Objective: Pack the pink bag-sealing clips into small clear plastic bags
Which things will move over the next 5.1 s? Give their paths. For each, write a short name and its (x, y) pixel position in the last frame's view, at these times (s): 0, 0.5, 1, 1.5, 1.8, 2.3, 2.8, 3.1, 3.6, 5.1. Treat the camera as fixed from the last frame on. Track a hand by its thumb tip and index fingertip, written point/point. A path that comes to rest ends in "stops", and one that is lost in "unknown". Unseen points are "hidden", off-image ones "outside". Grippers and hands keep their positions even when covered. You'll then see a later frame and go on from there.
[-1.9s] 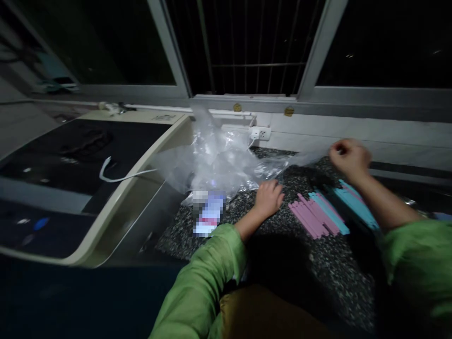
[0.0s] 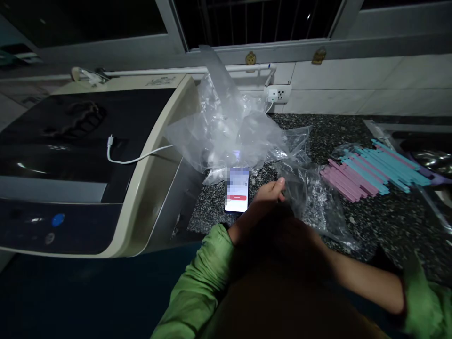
small clear plastic bag: (314, 202) (312, 208) (309, 206) (309, 209) (308, 213) (304, 203) (299, 188) (299, 188) (301, 199) (298, 218)
left hand: (285, 182)/(286, 194) (283, 192)/(282, 194) (275, 186)/(272, 179) (283, 250)/(298, 245) (284, 246)/(292, 246) (288, 207)/(283, 210) (271, 180)/(273, 178) (278, 204)/(276, 200) (273, 207)/(269, 210) (266, 231)/(280, 211)
right hand: (280, 242)/(276, 247) (323, 264)/(309, 255) (345, 271)/(337, 250) (345, 205)/(325, 199) (353, 215)/(329, 207) (335, 230)/(323, 213) (330, 213)/(329, 220) (332, 211)/(333, 221) (340, 214)/(345, 218) (316, 217)/(307, 217)

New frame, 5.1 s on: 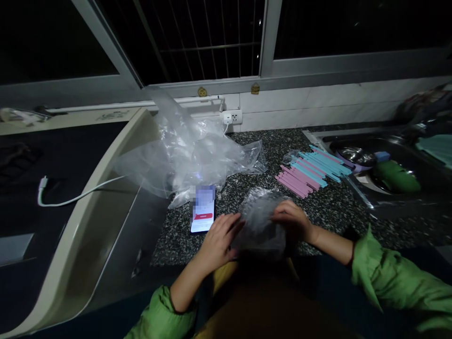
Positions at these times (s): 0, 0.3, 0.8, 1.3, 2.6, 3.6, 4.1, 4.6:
small clear plastic bag: (261, 224) (265, 225) (258, 223) (256, 206) (261, 187) (260, 188) (268, 198) (259, 194)
left hand: (236, 245)/(244, 221) (236, 232)/(248, 216) (237, 243)/(245, 235) (238, 210)/(237, 203) (251, 189)/(252, 192) (255, 188)/(254, 182) (259, 187)/(260, 195) (247, 181)/(247, 186)
right hand: (275, 219)/(269, 221) (280, 223)/(275, 223) (281, 225)/(276, 224) (276, 213)/(282, 221) (267, 175)/(267, 175) (259, 176)/(264, 180) (258, 176)/(261, 179) (263, 177)/(267, 180)

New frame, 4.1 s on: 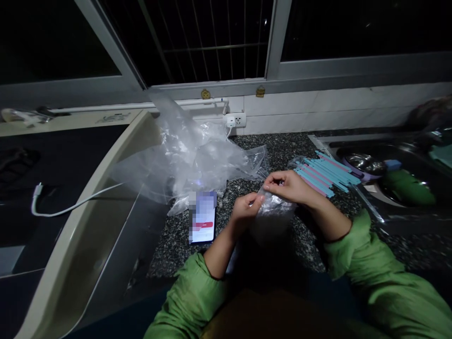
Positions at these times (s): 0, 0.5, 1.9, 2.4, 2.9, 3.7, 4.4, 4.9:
small clear plastic bag: (272, 209) (262, 205) (259, 200) (260, 200) (262, 196) (262, 191) (261, 203) (257, 207)
left hand: (262, 197)/(263, 205) (249, 190)/(250, 195) (256, 195)/(253, 197) (255, 195)/(253, 195) (256, 196)/(254, 193) (251, 195)/(254, 193) (256, 200)/(255, 201) (249, 194)/(249, 196)
right hand: (262, 187)/(265, 189) (267, 187)/(271, 190) (323, 178)/(322, 179) (288, 196)/(286, 194) (274, 200)/(270, 202) (280, 186)/(280, 181) (267, 201)/(266, 197) (266, 209)/(270, 210)

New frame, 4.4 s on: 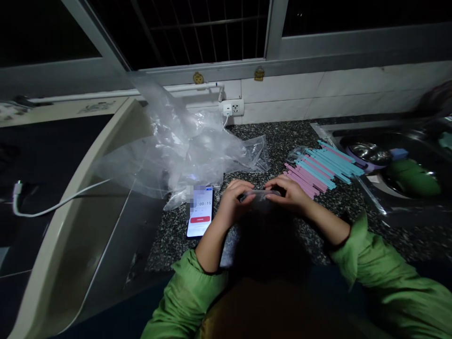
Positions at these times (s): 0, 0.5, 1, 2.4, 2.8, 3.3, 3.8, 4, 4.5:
small clear plastic bag: (258, 197) (255, 201) (257, 196) (252, 195) (246, 195) (250, 205) (250, 209) stops
pink bag-sealing clip: hidden hidden hidden (290, 185) (286, 189) (262, 184) (253, 193) stops
left hand: (253, 194)/(253, 195) (247, 188)/(246, 190) (255, 192)/(249, 185) (248, 187)/(246, 187) (245, 189)/(242, 189) (249, 194)/(249, 194) (250, 196)/(252, 195) (244, 189)/(247, 197) (239, 186)/(243, 202)
right hand: (266, 194)/(265, 191) (264, 203)/(269, 204) (261, 197)/(265, 198) (292, 188)/(292, 185) (289, 195)/(293, 191) (268, 188)/(269, 185) (258, 198)/(259, 193) (258, 199)/(259, 194) (255, 198)/(253, 194)

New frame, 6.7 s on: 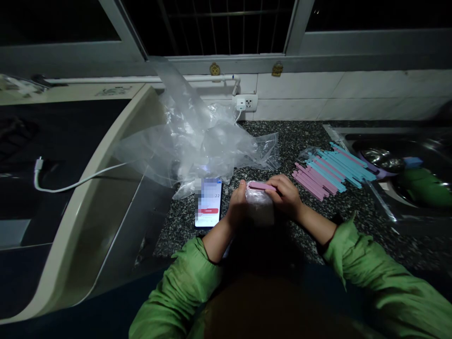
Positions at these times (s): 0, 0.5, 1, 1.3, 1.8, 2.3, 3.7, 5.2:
small clear plastic bag: (260, 204) (259, 201) (256, 199) (239, 198) (243, 199) (244, 201) (251, 204) (254, 209)
pink bag-sealing clip: (262, 186) (271, 183) (275, 184) (259, 185) (266, 185) (271, 185) (277, 193) (275, 196)
left hand: (245, 178)/(253, 194) (244, 177)/(255, 194) (240, 175)/(250, 191) (224, 179)/(231, 193) (229, 179)/(238, 193) (227, 179)/(237, 188) (243, 183)/(250, 190) (259, 202)/(258, 195)
right hand: (266, 188)/(263, 186) (276, 184)/(273, 181) (284, 181)/(284, 178) (273, 184)/(272, 182) (280, 185)/(278, 182) (287, 184)/(286, 182) (275, 193)/(274, 194) (273, 197)/(272, 198)

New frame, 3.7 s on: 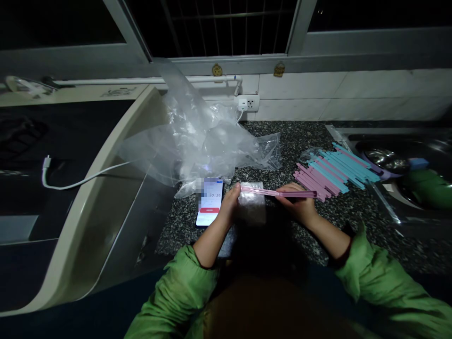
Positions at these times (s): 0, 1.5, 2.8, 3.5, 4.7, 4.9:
pink bag-sealing clip: (278, 193) (276, 196) (269, 195) (264, 193) stops
left hand: (243, 182)/(251, 190) (259, 202)/(259, 195) (255, 194)/(256, 193) (258, 197)/(258, 196) (259, 196)/(258, 194) (255, 192)/(254, 189)

